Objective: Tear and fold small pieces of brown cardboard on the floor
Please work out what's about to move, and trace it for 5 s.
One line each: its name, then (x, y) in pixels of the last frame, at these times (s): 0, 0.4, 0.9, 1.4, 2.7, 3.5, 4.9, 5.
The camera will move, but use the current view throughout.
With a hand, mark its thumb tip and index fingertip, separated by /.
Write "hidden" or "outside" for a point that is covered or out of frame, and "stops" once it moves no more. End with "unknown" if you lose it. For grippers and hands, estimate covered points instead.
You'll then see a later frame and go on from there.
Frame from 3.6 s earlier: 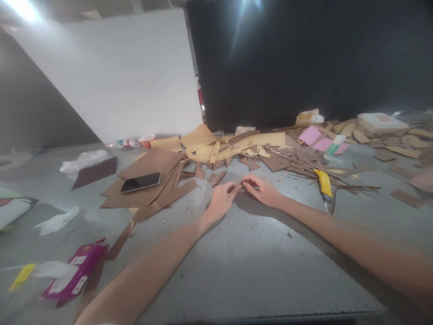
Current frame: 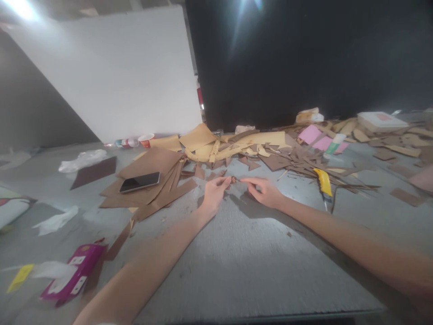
small folded brown cardboard piece: (234, 180) (235, 181) (237, 183) (240, 183) (242, 183) (241, 185) stops
left hand: (232, 178)/(233, 180) (234, 178)/(235, 181) (236, 180)/(236, 182) (238, 181)/(238, 185) (240, 183)/(241, 185) (240, 183)/(241, 187) stops
right hand: (248, 186)/(238, 183) (246, 186)/(239, 184) (243, 186)/(239, 186) (242, 186)/(243, 190) (241, 189)/(244, 191) (241, 187)/(247, 194) stops

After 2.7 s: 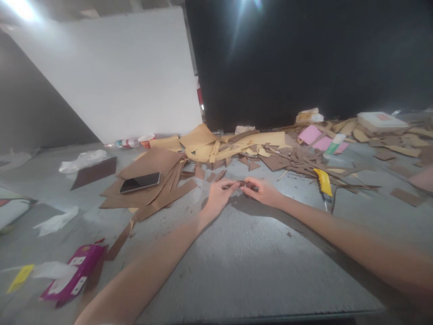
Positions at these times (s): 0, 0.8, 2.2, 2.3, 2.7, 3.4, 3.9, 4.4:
left hand: (240, 183)/(241, 186) (240, 183)/(241, 187) (241, 183)/(240, 189) (241, 183)/(239, 189) (241, 184)/(239, 190) (241, 185)/(238, 192) stops

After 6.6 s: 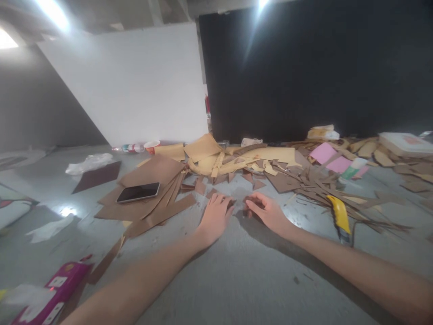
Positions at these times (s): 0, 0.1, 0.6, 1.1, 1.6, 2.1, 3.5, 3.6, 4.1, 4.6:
left hand: (233, 207)/(235, 201) (234, 206)/(238, 203) (236, 206)/(241, 202) (237, 207)/(242, 204) (239, 211)/(245, 209) (238, 210)/(241, 208) (240, 208)/(242, 201) (240, 208)/(242, 204) (238, 204)/(238, 205) (239, 205)/(237, 209)

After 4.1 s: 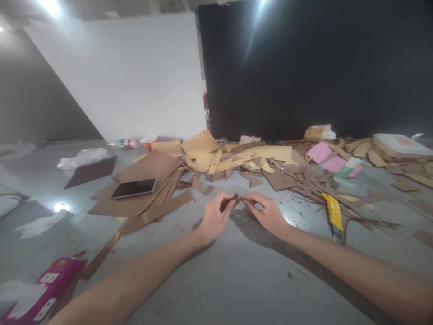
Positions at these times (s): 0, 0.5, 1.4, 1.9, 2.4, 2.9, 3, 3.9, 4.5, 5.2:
narrow ridged brown cardboard piece: (230, 200) (231, 201) (233, 208) (233, 209) (233, 208) (232, 207) (232, 207) (233, 206) (234, 206) (234, 201)
left hand: (235, 201)/(234, 203) (235, 203)/(234, 206) (239, 209)/(240, 210) (239, 209)/(241, 210) (238, 209)/(240, 209) (238, 209)/(240, 206) (237, 208)/(239, 206) (236, 208)/(238, 204) (235, 211)/(239, 202) (233, 204)/(237, 190)
right hand: (245, 202)/(240, 201) (244, 203)/(241, 201) (244, 202)/(243, 209) (244, 202)/(245, 205) (243, 204)/(242, 206) (245, 206)/(243, 209) (245, 207)/(241, 209) (242, 204)/(242, 210) (247, 200)/(242, 203) (249, 198)/(241, 196)

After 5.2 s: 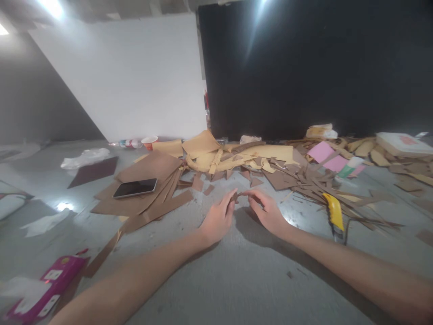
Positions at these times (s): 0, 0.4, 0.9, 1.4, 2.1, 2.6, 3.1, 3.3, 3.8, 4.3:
left hand: (234, 203)/(237, 190) (233, 202)/(238, 192) (233, 201)/(236, 192) (233, 201)/(236, 192) (232, 203)/(236, 193) (232, 206)/(237, 195) (232, 206)/(238, 196) (233, 209)/(239, 198) (235, 209)/(241, 201) (234, 210)/(242, 201)
right hand: (249, 198)/(241, 196) (250, 201)/(240, 198) (250, 202)/(241, 199) (251, 205)/(239, 200) (250, 206)/(239, 199) (249, 207)/(239, 200) (248, 207)/(238, 202) (246, 206)/(240, 205) (245, 205)/(242, 207) (245, 206)/(243, 210)

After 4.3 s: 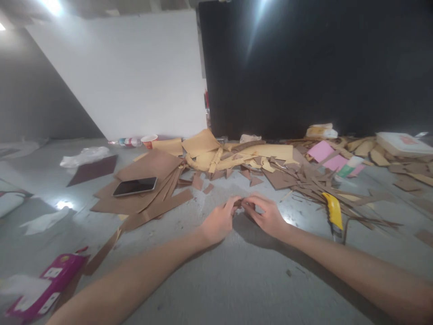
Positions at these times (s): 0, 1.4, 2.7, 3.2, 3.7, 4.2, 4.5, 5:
small folded brown cardboard piece: (242, 200) (240, 198) (243, 199) (237, 197) (233, 196) (233, 196) stops
left hand: (234, 209)/(241, 200) (237, 206)/(239, 196) (237, 209)/(242, 200) (237, 204)/(237, 195) (234, 199)/(233, 192) (235, 199)/(233, 194) (235, 200)/(232, 196) (237, 202)/(232, 200)
right hand: (244, 205)/(242, 209) (246, 204)/(241, 202) (244, 205)/(241, 204) (240, 215)/(237, 199) (236, 225)/(234, 196) (235, 224)/(234, 197) (235, 224)/(234, 198) (237, 224)/(233, 200)

